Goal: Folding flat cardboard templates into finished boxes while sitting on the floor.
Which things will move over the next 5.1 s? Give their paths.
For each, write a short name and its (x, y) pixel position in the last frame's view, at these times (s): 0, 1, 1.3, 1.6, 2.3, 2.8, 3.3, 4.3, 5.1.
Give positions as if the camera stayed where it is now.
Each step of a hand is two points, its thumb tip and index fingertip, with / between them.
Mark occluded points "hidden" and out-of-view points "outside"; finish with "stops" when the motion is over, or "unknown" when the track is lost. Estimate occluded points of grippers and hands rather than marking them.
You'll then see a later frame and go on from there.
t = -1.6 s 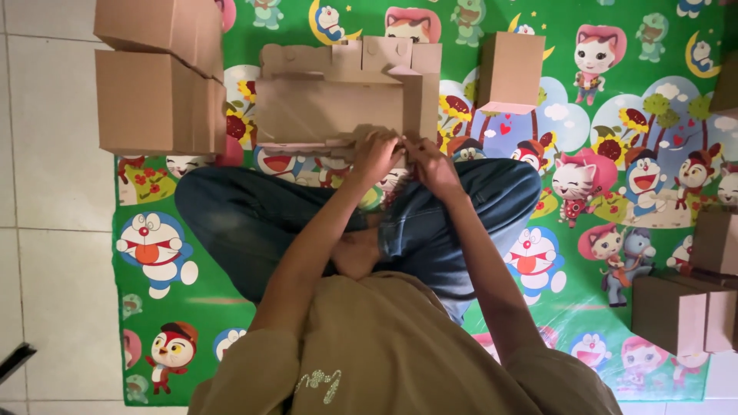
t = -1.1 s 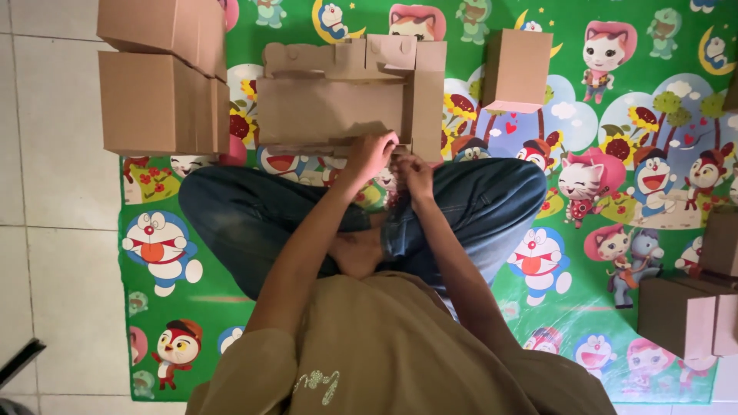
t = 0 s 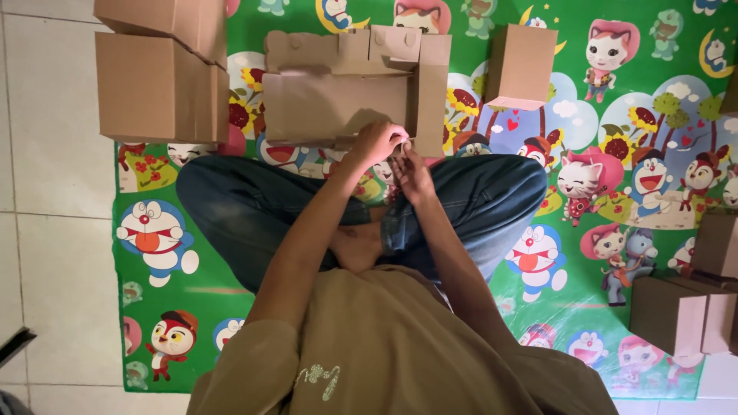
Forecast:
brown cardboard box template with lid: (341, 108) (338, 120) (338, 122) (336, 120) (337, 120) (336, 119) (348, 98) (325, 106) (334, 120)
left hand: (405, 138)/(405, 139) (403, 148)/(405, 148) (410, 146)/(411, 141) (409, 139)/(408, 134) (395, 159)/(405, 138) (399, 146)/(400, 143) (401, 146)/(398, 143) (375, 176)/(384, 160) (394, 186)/(387, 168)
right hand: (406, 144)/(407, 150) (402, 146)/(403, 152) (408, 148)/(408, 154) (411, 149)/(408, 151) (402, 162)/(423, 141) (406, 149)/(408, 149) (402, 148)/(406, 150) (391, 144)/(393, 129) (407, 136)/(408, 132)

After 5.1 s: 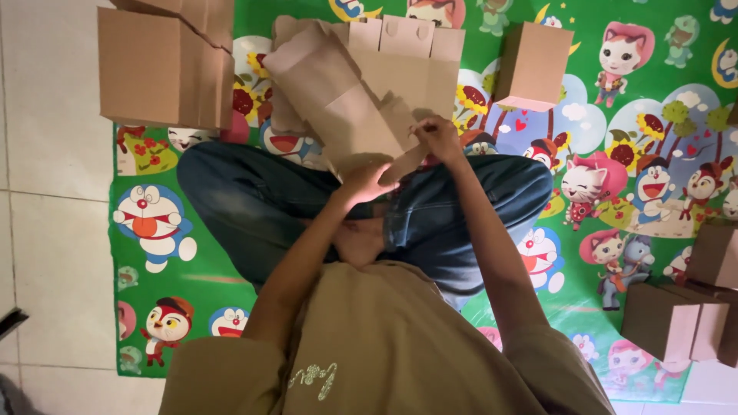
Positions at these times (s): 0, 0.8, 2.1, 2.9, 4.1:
brown cardboard box template with lid: (341, 112) (347, 112) (346, 98) (335, 103) (340, 98)
left hand: (398, 182)/(392, 163) (397, 154)/(393, 154) (406, 143)/(402, 133) (402, 142)/(395, 131) (408, 143)/(399, 132)
right hand: (414, 132)/(415, 129) (419, 140)/(423, 134) (404, 140)/(408, 126) (397, 138)/(406, 125) (402, 142)/(411, 135)

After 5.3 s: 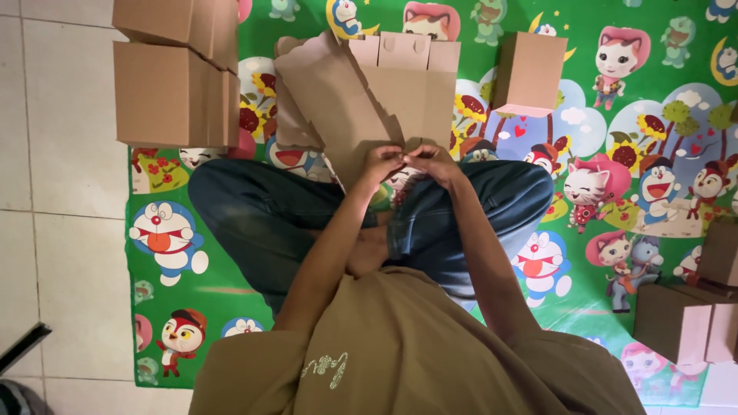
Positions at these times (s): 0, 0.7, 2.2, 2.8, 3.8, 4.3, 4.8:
brown cardboard box template with lid: (341, 110) (343, 111) (362, 112) (366, 115) (373, 121) stops
left hand: (403, 156)/(399, 148) (384, 176)/(387, 169) (367, 144)/(364, 150) (371, 151)/(369, 153) (378, 157)/(372, 159) (378, 149)/(370, 152) (378, 149)/(372, 149)
right hand: (405, 161)/(410, 155) (404, 148)/(404, 139) (372, 165)/(374, 170) (377, 161)/(381, 168) (374, 178)/(380, 173) stops

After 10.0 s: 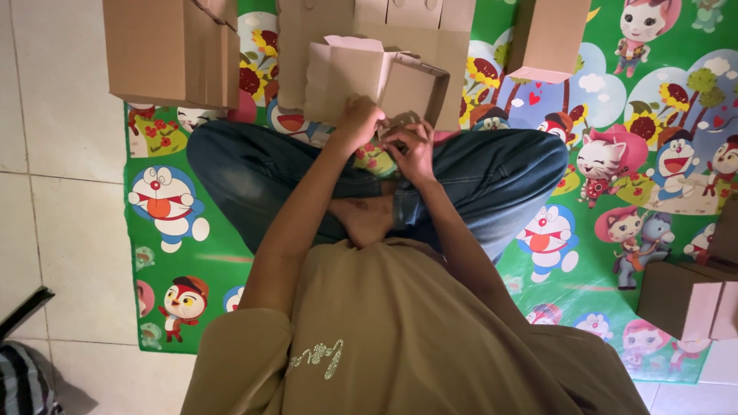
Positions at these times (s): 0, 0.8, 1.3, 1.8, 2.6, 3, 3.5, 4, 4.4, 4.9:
left hand: (381, 127)/(381, 120) (380, 130)/(378, 127) (378, 131)/(380, 126) (383, 130)/(381, 128) (380, 144)/(386, 126) (382, 145)/(386, 123) (377, 135)/(385, 133) (381, 130)/(387, 132) stops
right hand: (379, 146)/(385, 139) (380, 146)/(386, 142) (382, 145)/(389, 141) (380, 148)/(383, 140) (388, 144)/(393, 140) (386, 145)/(389, 136) (393, 140)/(408, 132) stops

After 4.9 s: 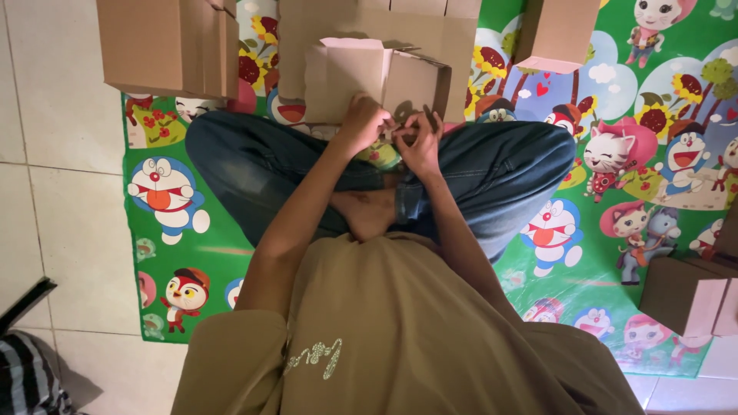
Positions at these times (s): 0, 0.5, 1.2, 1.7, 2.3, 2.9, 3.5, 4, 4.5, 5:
left hand: (385, 128)/(386, 128) (386, 128)/(385, 129) (387, 123)/(389, 124) (383, 138)/(391, 125) (376, 136)/(384, 132) (370, 156)/(385, 132) (388, 115)/(382, 119) (396, 136)/(381, 127) (391, 131)/(382, 126) (384, 128)/(384, 122)

